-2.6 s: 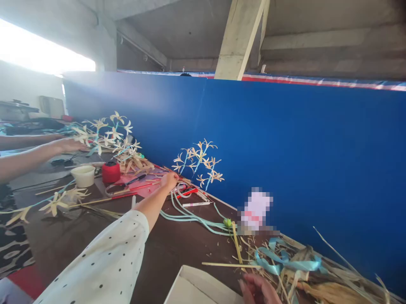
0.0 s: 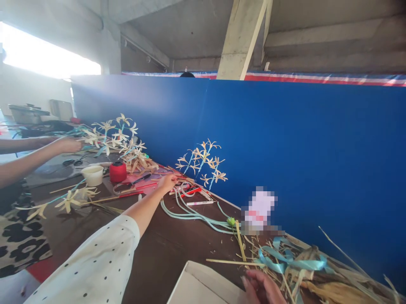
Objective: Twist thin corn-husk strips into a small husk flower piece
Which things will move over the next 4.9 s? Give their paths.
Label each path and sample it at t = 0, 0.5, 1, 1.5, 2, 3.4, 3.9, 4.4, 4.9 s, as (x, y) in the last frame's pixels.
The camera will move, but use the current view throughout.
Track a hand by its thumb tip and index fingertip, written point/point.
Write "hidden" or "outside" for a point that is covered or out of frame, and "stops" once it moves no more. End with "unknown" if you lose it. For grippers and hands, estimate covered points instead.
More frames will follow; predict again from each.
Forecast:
thin corn-husk strip: hidden (157, 187) (201, 208) (251, 257) (267, 272) (274, 280) (278, 279) (271, 276) (274, 280)
left hand: (178, 182)/(178, 179) (153, 194)/(155, 193) (201, 214)/(201, 207) (250, 258)/(253, 255) (266, 275)/(262, 266) (273, 293)/(276, 276) (279, 293)/(271, 272) (277, 287)/(267, 269) (272, 285)/(272, 274)

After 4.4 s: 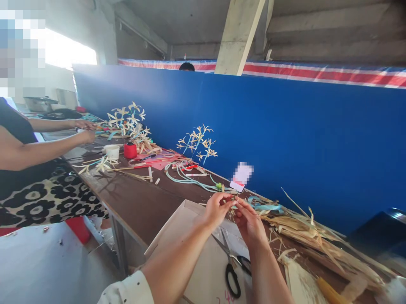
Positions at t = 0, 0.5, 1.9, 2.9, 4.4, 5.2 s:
thin corn-husk strip: (234, 198) (235, 199) (233, 204) (234, 207) (238, 211) (240, 208)
left hand: (236, 202)/(233, 197) (233, 200)/(235, 198) (232, 202)/(231, 206) (237, 202)/(232, 207) (238, 208)/(236, 215) (240, 202)/(234, 205)
right hand: (239, 206)/(239, 199) (240, 205)/(238, 202) (235, 206)/(235, 208) (235, 206)/(236, 209) (237, 212)/(238, 217) (238, 210)/(237, 212)

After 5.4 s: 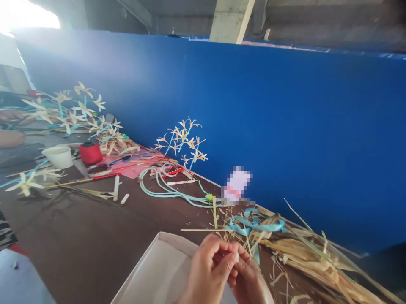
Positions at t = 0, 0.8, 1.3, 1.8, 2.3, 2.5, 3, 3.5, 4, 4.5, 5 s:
thin corn-husk strip: (237, 253) (232, 255) (222, 253) (220, 251) (227, 260) (229, 261) (229, 253) (229, 255) (226, 250) (228, 251) (226, 255)
left hand: (239, 253)/(236, 256) (237, 248)/(228, 258) (223, 253)/(224, 256) (222, 253)/(217, 252) (230, 263)/(221, 258) (233, 267)/(223, 264) (231, 253)/(225, 256) (233, 257)/(227, 258) (232, 254)/(229, 251) (229, 256)/(223, 250) (230, 261)/(221, 256)
right hand: (234, 255)/(230, 256) (230, 256)/(231, 259) (220, 257)/(228, 262) (219, 256)/(224, 259) (225, 263)/(228, 264) (225, 266)/(225, 262) (227, 257)/(224, 254) (228, 259)/(225, 255) (227, 252)/(224, 248) (226, 254)/(224, 249) (224, 258)/(222, 250)

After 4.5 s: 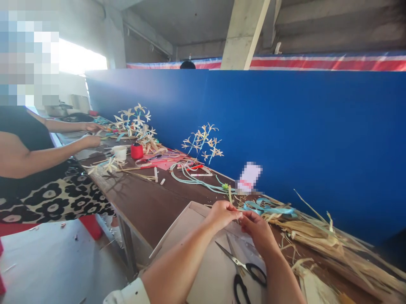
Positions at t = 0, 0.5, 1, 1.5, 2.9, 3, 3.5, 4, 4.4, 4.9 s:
thin corn-husk strip: (242, 215) (240, 216) (246, 216) (244, 211) (237, 210) (236, 210) (233, 208) (239, 203) (241, 208) (250, 211)
left hand: (242, 215)/(238, 214) (243, 217)/(237, 218) (250, 216)/(244, 220) (245, 205)/(244, 209) (233, 213)/(236, 211) (234, 213)/(236, 211) (231, 199)/(234, 200) (239, 204)/(239, 197) (241, 211)/(242, 204) (248, 215)/(246, 207)
right hand: (240, 215)/(239, 216) (238, 217)/(237, 216) (243, 216)/(239, 215) (246, 212)/(242, 212) (240, 210)/(239, 217) (239, 210)/(239, 217) (238, 213)/(235, 213) (244, 212)/(241, 206) (243, 211)/(241, 211) (253, 207)/(251, 212)

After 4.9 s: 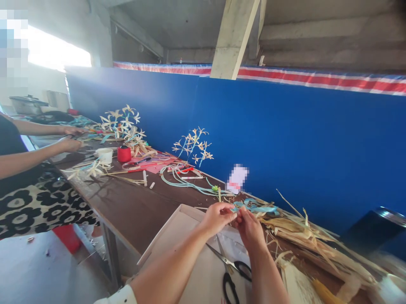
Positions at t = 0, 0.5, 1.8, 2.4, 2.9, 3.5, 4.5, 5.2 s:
thin corn-husk strip: (237, 211) (234, 207) (232, 206) (231, 207) (228, 203) (231, 204) (229, 204) (238, 212)
left hand: (236, 214)/(234, 207) (232, 207)/(231, 206) (230, 206)/(230, 205) (230, 207)/(230, 206) (227, 203)/(228, 203) (229, 204)/(231, 204) (229, 203)/(230, 204) (230, 227)/(243, 215)
right hand: (240, 207)/(238, 211) (240, 208)/(243, 214) (238, 206)/(239, 213) (234, 208)/(233, 208) (234, 209)/(232, 202) (238, 207)/(235, 199) (251, 204)/(244, 197) (273, 208)/(255, 193)

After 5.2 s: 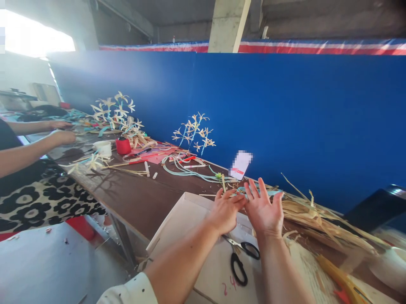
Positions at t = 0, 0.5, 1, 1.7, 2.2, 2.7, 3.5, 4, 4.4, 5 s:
thin corn-husk strip: (244, 198) (242, 198) (238, 196) (226, 190) (215, 179) (214, 179) (220, 177) (230, 185) (220, 180) (233, 189)
light blue ribbon: (259, 193) (259, 193) (259, 193) (259, 193) (259, 193) (259, 193) (244, 193) (246, 189) (242, 192) (242, 191)
left hand: (236, 211)/(249, 199) (237, 207)/(247, 201) (241, 199)/(237, 189) (227, 188)/(226, 188) (214, 180)/(215, 180) (213, 179)/(214, 178) (220, 178)/(220, 178) (230, 184)/(230, 183) (218, 183)/(220, 179) (237, 191)/(236, 193)
right hand: (281, 191)/(261, 178) (283, 192)/(264, 178) (284, 192)/(263, 180) (272, 189)/(253, 181) (257, 189)/(251, 185) (259, 195)/(260, 200) (241, 194)/(243, 189) (225, 197)/(227, 198) (247, 185)/(245, 186) (242, 180)/(244, 175)

